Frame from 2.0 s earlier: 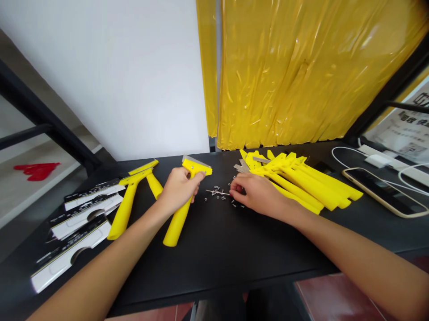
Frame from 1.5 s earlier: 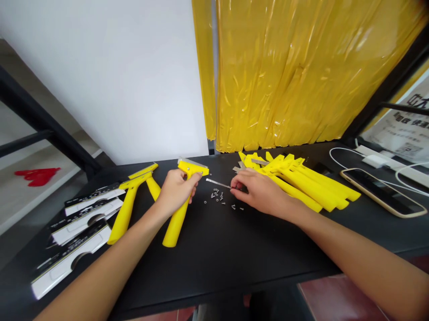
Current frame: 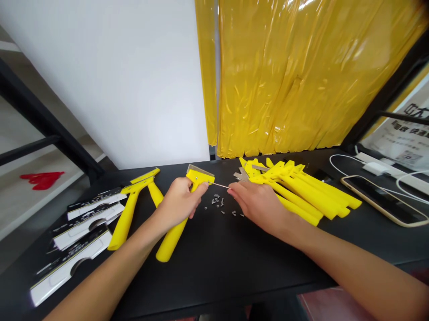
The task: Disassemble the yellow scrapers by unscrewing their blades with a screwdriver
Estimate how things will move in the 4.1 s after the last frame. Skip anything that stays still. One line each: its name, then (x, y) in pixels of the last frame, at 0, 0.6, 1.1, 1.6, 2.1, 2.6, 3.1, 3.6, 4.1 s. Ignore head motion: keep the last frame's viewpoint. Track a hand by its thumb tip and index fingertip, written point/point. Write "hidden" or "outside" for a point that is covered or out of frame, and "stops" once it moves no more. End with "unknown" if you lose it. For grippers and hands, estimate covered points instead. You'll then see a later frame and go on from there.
small screwdriver with dark red handle: (232, 188) (236, 185) (241, 183) (240, 181) (241, 183) (240, 186) (243, 188) stops
yellow scraper: (181, 217) (185, 213) (188, 216) (191, 218) (191, 221) (191, 223) (192, 229) stops
metal scraper blade: (202, 169) (203, 169) (202, 169) (204, 172) (207, 177) (207, 178) (210, 183) (215, 187) (213, 186)
yellow plastic clamp plate: (200, 177) (202, 176) (201, 177) (204, 180) (206, 183) (207, 185) (210, 189) (215, 194) (213, 192)
left hand: (210, 184)/(197, 202) (208, 188)/(201, 198) (210, 187)/(202, 199) (211, 190)/(204, 202) (216, 192)/(209, 203) (218, 185)/(209, 199) (220, 188)/(214, 200) (226, 195)/(219, 206) (222, 194)/(217, 204)
right hand: (230, 191)/(234, 196) (234, 189)/(233, 191) (237, 181)/(235, 168) (240, 180)/(235, 172) (239, 182)/(233, 172) (241, 185)/(232, 176) (241, 182)/(236, 174) (241, 184)/(234, 178) (237, 189)/(232, 182)

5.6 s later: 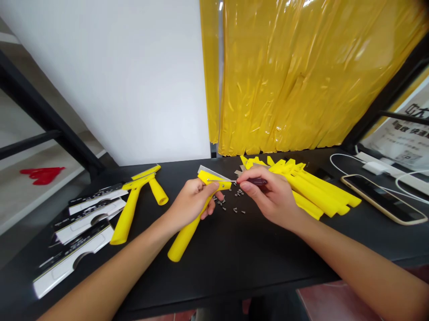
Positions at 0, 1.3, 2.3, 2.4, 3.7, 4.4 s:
yellow scraper: (194, 217) (187, 221) (193, 225) stops
left hand: (221, 183)/(222, 198) (218, 185)/(216, 204) (223, 190)/(221, 208) (223, 190)/(221, 208) (222, 189)/(220, 207) (221, 188)/(219, 205)
right hand: (241, 187)/(239, 185) (242, 196)/(229, 184) (239, 190)/(235, 174) (242, 187)/(237, 171) (251, 182)/(239, 170) (247, 183)/(238, 173)

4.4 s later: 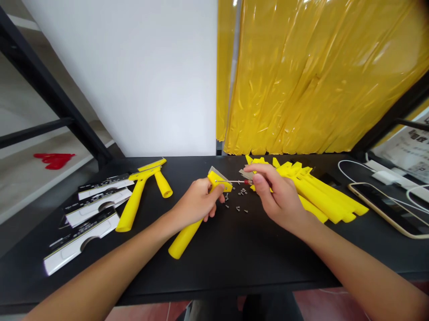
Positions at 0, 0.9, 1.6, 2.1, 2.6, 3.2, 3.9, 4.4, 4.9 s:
yellow scraper: (196, 218) (193, 211) (193, 205) (193, 214) (195, 215) (198, 218) (199, 220) (198, 221) (195, 214)
yellow plastic clamp plate: (219, 181) (215, 176) (214, 173) (216, 180) (220, 180) (224, 184) (225, 188) (226, 188) (220, 179)
left hand: (225, 186)/(222, 202) (217, 177)/(214, 179) (215, 179)/(211, 177) (221, 184)/(217, 184) (224, 183)/(219, 185) (226, 184)/(220, 187) (227, 187)/(224, 189) (229, 187)/(223, 191) (225, 180)/(214, 183)
right hand: (253, 183)/(245, 172) (249, 179)/(244, 167) (239, 184)/(243, 189) (244, 185)/(245, 188) (242, 186)/(240, 176) (246, 182)/(242, 174) (247, 183)/(243, 175) (249, 183)/(244, 174) (247, 189)/(238, 185)

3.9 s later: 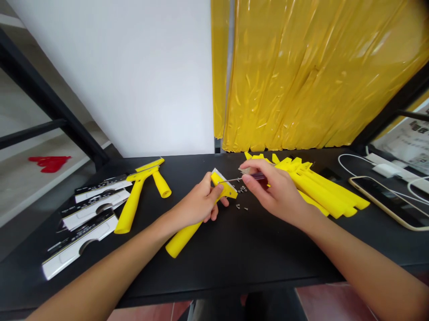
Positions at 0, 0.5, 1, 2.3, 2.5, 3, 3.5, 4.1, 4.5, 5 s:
small screwdriver with dark red handle: (245, 178) (246, 177) (242, 179) (247, 174) (248, 176) (248, 172) (247, 172) (270, 154) (259, 155) (253, 161)
yellow scraper: (197, 218) (196, 219) (193, 213) (202, 192) stops
metal scraper blade: (223, 177) (224, 177) (218, 168) (239, 185) (238, 185) (238, 180) (236, 181) (258, 161) (250, 165) (245, 171)
yellow plastic clamp plate: (223, 185) (224, 185) (218, 176) (231, 181) (231, 182) (229, 181) (226, 179) (226, 178) (225, 180) (228, 180)
left hand: (225, 184)/(222, 186) (227, 184)/(222, 188) (223, 177)/(212, 180) (219, 191)/(230, 187) (220, 192)/(229, 187) (225, 192)/(228, 177) (233, 195)/(223, 171) (233, 193)/(222, 170) (233, 194)/(222, 173) (235, 196)/(224, 171)
right hand: (246, 179)/(241, 171) (247, 179)/(242, 170) (246, 185)/(236, 182) (235, 176)/(238, 173) (235, 179)/(238, 174) (237, 175)/(238, 171) (236, 176)/(237, 170) (257, 157)/(257, 153) (253, 161)/(250, 158) (244, 161)/(243, 165)

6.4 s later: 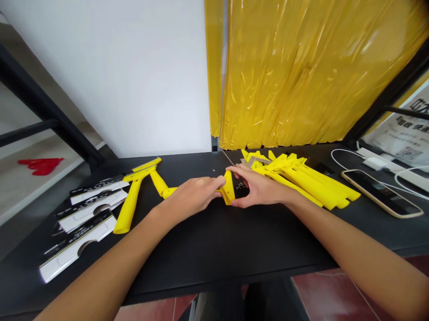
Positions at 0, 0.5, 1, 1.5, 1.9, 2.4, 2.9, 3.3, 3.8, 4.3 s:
small screwdriver with dark red handle: (236, 169) (259, 156) (282, 146) (274, 148) (266, 149) (257, 153) (317, 164) (318, 168) (255, 142) (247, 159)
yellow scraper: (196, 191) (192, 194) (190, 191) (184, 188) (184, 180) (236, 156) (309, 171) (311, 184) (317, 172) (317, 172)
yellow plastic clamp plate: (229, 187) (246, 160) (270, 151) (264, 155) hidden hidden hidden hidden hidden hidden
yellow scraper: (131, 198) (131, 198) (131, 198) (131, 198) (131, 198) (131, 198) (131, 198) (131, 198) (131, 197) (148, 179)
left hand: (219, 193)/(220, 192) (213, 187)/(225, 189) (212, 185)/(221, 184) (210, 181)/(215, 173) (211, 167)/(211, 148) (216, 175)/(211, 162) (213, 215)/(210, 218) (225, 197)/(225, 200) (152, 178)/(143, 177) (169, 160)/(167, 157)
right hand: (232, 205)/(224, 170) (245, 175)/(245, 147) (266, 162)/(274, 140) (257, 165)/(264, 153) (247, 153)/(253, 140) (246, 174)/(246, 167) (305, 174)/(309, 170) (302, 175)/(305, 172) (255, 146)/(249, 133) (245, 161)/(245, 160)

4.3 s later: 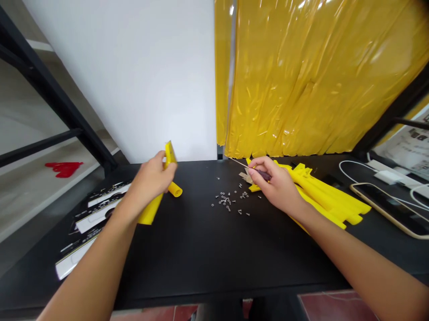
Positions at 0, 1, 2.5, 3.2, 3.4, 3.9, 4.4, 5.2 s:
small screwdriver with dark red handle: (253, 170) (275, 164) (245, 193) (244, 189) (245, 185) (235, 189) (238, 190) (241, 185)
yellow scraper: (160, 185) (202, 194) (198, 195) (200, 197) (195, 194) (185, 213) (189, 203) (191, 196)
left hand: (178, 168)/(177, 165) (217, 178)/(203, 155) (216, 181)/(217, 170) (219, 182)/(220, 173) (216, 179)/(218, 177) (215, 181)/(207, 202) (215, 178)/(211, 199) (212, 176)/(210, 192)
right hand: (250, 172)/(250, 171) (274, 165)/(275, 167) (238, 183)/(249, 201) (243, 181)/(240, 192) (243, 182)/(241, 176) (243, 196)/(227, 192) (236, 184)/(236, 196) (235, 189)/(236, 194)

